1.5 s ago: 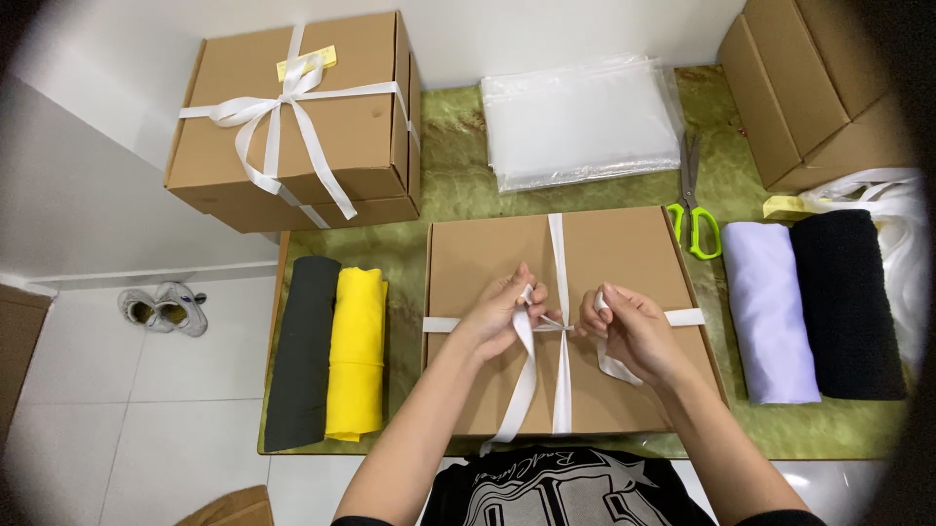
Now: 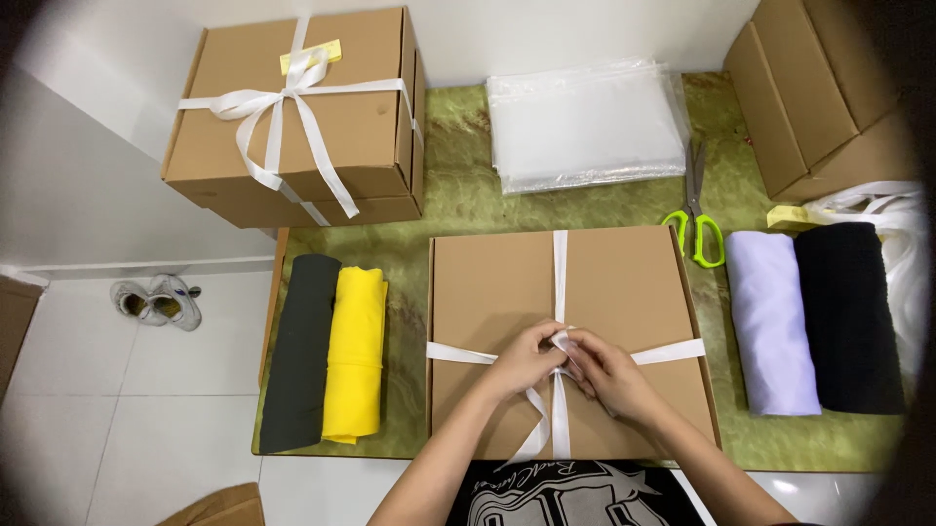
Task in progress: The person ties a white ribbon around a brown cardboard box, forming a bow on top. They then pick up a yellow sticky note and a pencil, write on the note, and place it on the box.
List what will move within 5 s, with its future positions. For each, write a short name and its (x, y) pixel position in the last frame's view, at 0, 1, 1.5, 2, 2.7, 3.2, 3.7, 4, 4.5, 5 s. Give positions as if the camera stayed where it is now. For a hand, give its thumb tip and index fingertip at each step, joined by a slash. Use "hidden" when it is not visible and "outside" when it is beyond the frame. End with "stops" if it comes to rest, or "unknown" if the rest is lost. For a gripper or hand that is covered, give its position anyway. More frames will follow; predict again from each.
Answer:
white ribbon: (560, 348) (570, 349) (576, 352) (579, 347) (579, 347) (576, 342) (576, 345) (574, 345) stops
left hand: (567, 352)/(577, 339) (583, 336)/(588, 332) (576, 352)/(586, 352) (579, 347)/(589, 341) (572, 345)/(554, 330) (559, 355)/(577, 326) (578, 352)/(583, 340) (568, 347)/(576, 342) (565, 346)/(573, 336) (564, 347)/(566, 319)
right hand: (571, 349)/(553, 344) (593, 349)/(599, 338) (600, 336)/(602, 307) (582, 342)/(579, 341) (615, 337)/(613, 342) (616, 319)/(611, 323) (594, 339)/(604, 320) (616, 352)/(623, 326) (645, 431)/(624, 395) (585, 360)/(594, 337)

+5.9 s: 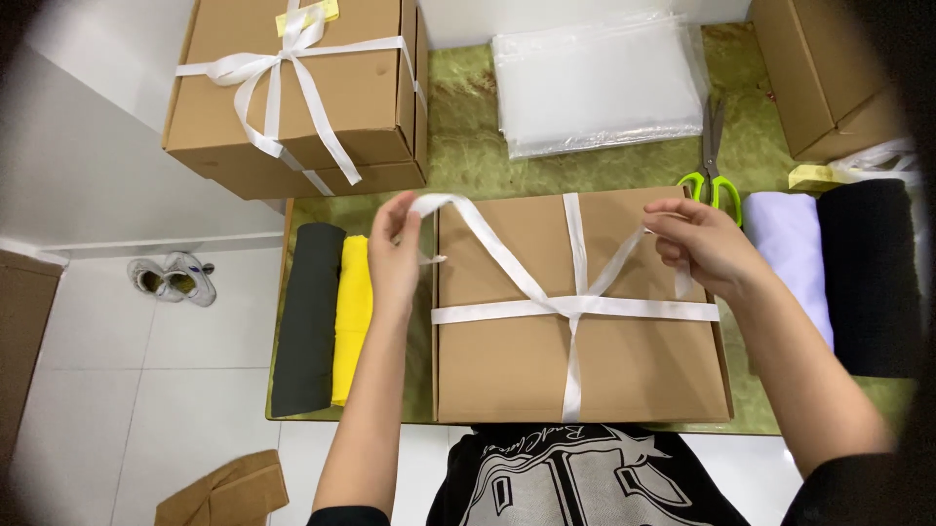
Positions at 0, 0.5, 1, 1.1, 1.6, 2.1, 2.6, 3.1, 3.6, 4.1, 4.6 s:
white ribbon: (572, 307) (571, 316) (560, 313) (560, 313) (555, 319) (560, 316) (564, 312) (563, 307) stops
left hand: (418, 212)/(413, 192) (575, 259)/(568, 252) (551, 236)/(552, 214) (553, 224)/(553, 208) (531, 144)/(524, 136) (443, 263)/(427, 248) (458, 259)/(445, 243) (540, 287)/(539, 281) (462, 293)/(459, 294) (553, 324)/(546, 311) (548, 322)/(544, 319)
right hand: (650, 224)/(650, 211) (590, 180)/(590, 146) (548, 263)/(551, 255) (548, 252)/(552, 250) (533, 241)/(550, 237) (539, 222)/(548, 220) (538, 199)/(555, 204) (553, 193)/(557, 190) (688, 284)/(724, 250) (591, 301)/(592, 278) (612, 311)/(619, 322)

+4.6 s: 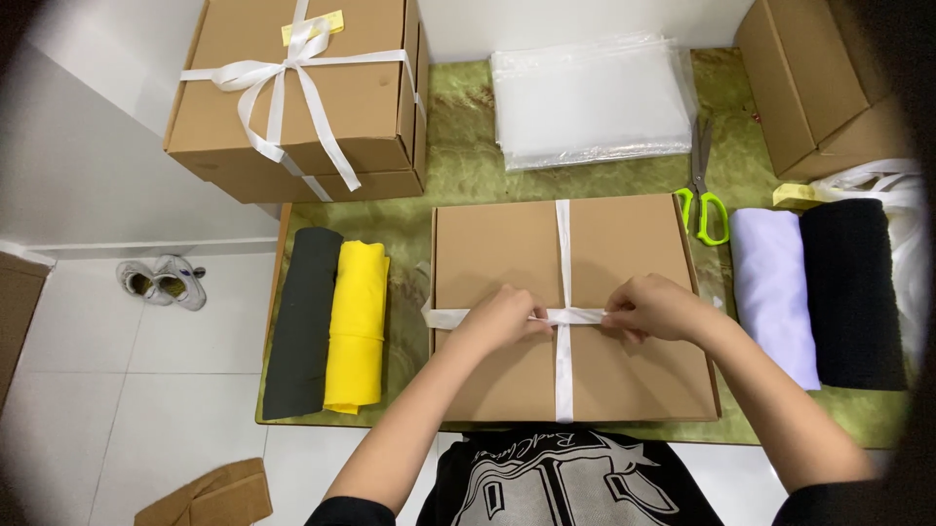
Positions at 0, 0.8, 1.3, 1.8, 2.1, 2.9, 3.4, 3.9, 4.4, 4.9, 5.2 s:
white ribbon: (563, 316) (564, 331) (578, 319) (571, 339) (570, 337) stops
left hand: (543, 331)/(539, 329) (539, 323)/(532, 332) (567, 285)/(557, 305) (584, 312)/(580, 328) (579, 317)/(580, 324) (568, 331)/(588, 317) (583, 331)/(589, 308) (586, 334)/(584, 315) stops
right hand: (605, 322)/(612, 333) (591, 340)/(603, 362) (605, 303)/(598, 339) (587, 319)/(582, 351) (584, 327)/(572, 346) (574, 330)/(563, 338) (575, 334)/(561, 331) (577, 339)/(568, 339) (580, 344)/(566, 333) (578, 351)/(580, 332) (576, 342)/(590, 327)

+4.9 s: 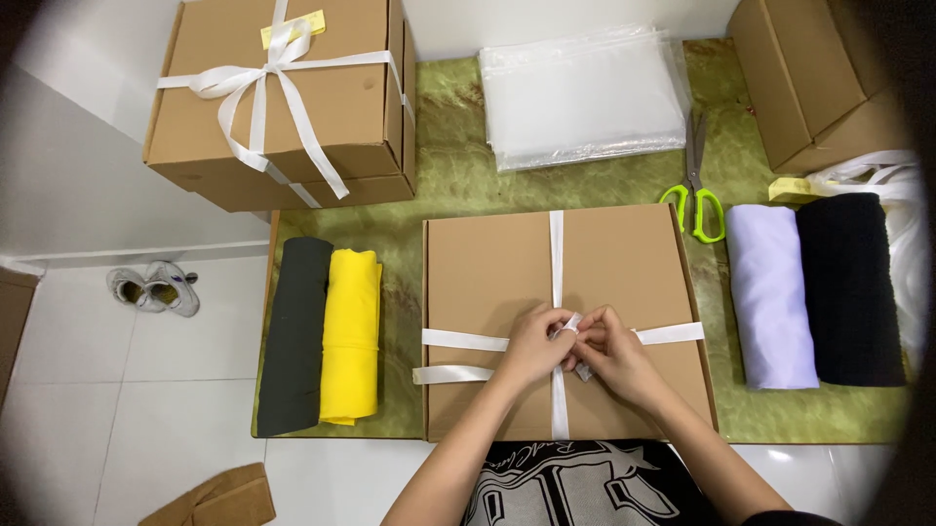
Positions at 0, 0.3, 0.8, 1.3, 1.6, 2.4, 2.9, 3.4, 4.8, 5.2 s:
left hand: (572, 335)/(578, 322) (576, 336)/(580, 323) (558, 336)/(572, 318) (563, 336)/(580, 315) (568, 348)/(590, 327) (578, 339)/(583, 327) (560, 358)/(576, 357) (574, 352)/(578, 349) (511, 326)/(522, 316) (530, 302)/(533, 290)
right hand: (573, 352)/(575, 333) (571, 343)/(585, 328) (573, 341)/(589, 329) (579, 337)/(592, 328) (577, 337)/(591, 330) (580, 347)/(594, 335) (590, 333)/(591, 315) (588, 343)/(578, 335) (623, 334)/(622, 329) (610, 306)/(606, 301)

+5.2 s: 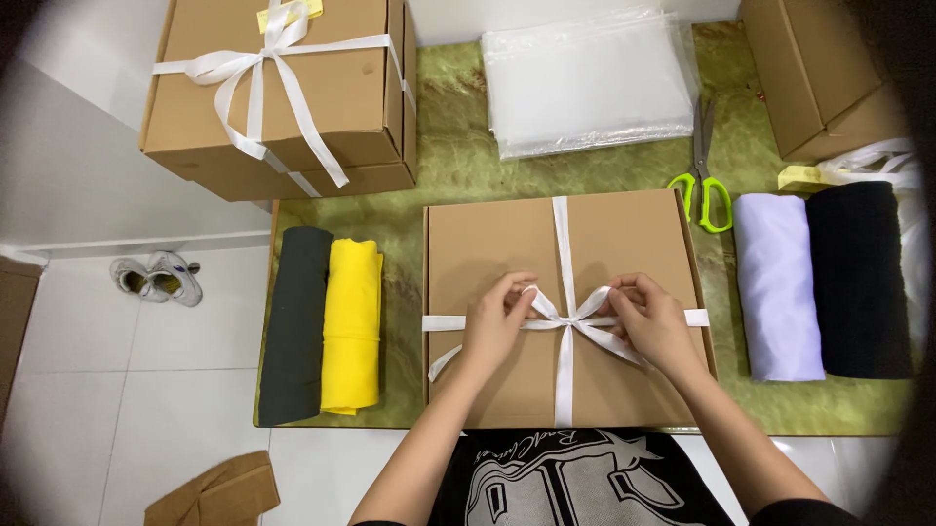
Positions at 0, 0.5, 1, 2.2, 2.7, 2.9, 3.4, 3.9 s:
white ribbon: (567, 321) (569, 321) (567, 329) (565, 326) (568, 331) (567, 325) (564, 322) (544, 322)
left hand: (531, 293)/(534, 281) (545, 312)/(547, 305) (555, 340)/(554, 337) (552, 304)/(542, 298) (549, 331)/(553, 318) (521, 302)/(528, 296) (522, 310)/(528, 298) (604, 312)/(637, 301)
right hand: (612, 297)/(608, 292) (605, 350)/(600, 308) (561, 356)/(570, 356) (567, 351)/(577, 355) (589, 369)/(590, 343) (601, 372)/(604, 359) (603, 345)/(606, 323) (679, 344)/(683, 329)

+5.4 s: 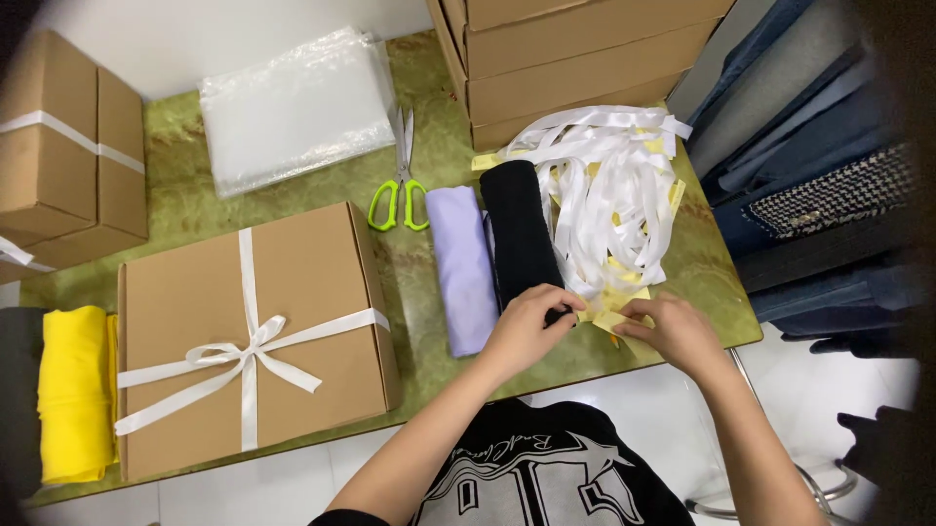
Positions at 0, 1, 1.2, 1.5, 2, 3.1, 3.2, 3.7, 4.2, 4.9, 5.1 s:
yellow sticky note: hidden hidden hidden hidden hidden (610, 320) (594, 317) (446, 330) (359, 327) (282, 346) (315, 278)
yellow sticky note: (614, 319) (638, 321) (663, 320) (678, 310) (649, 322) (686, 325) stops
yellow pencil: (610, 335) (610, 335) (610, 335) (610, 335) (610, 335) (610, 335) (610, 335) (563, 333) (272, 377) (33, 415) (122, 360)
left hand: (570, 319)/(580, 311) (604, 329)/(611, 331) (607, 332)/(614, 335) (614, 306)/(618, 298) (650, 334)/(629, 292) (605, 319)/(607, 305) (580, 312)/(580, 296) (435, 341)/(425, 323) (341, 340)/(340, 328) (245, 366)/(245, 336) (245, 373)/(238, 344)
right hand: (618, 331)/(621, 321) (649, 338)/(654, 334) (655, 345)/(658, 342) (659, 349)/(660, 341) (668, 328)/(673, 322) (634, 325)/(650, 302) (629, 326)/(645, 310) (592, 359)/(605, 376) (447, 387)/(442, 390) (313, 334)/(320, 323) (337, 275)/(344, 267)

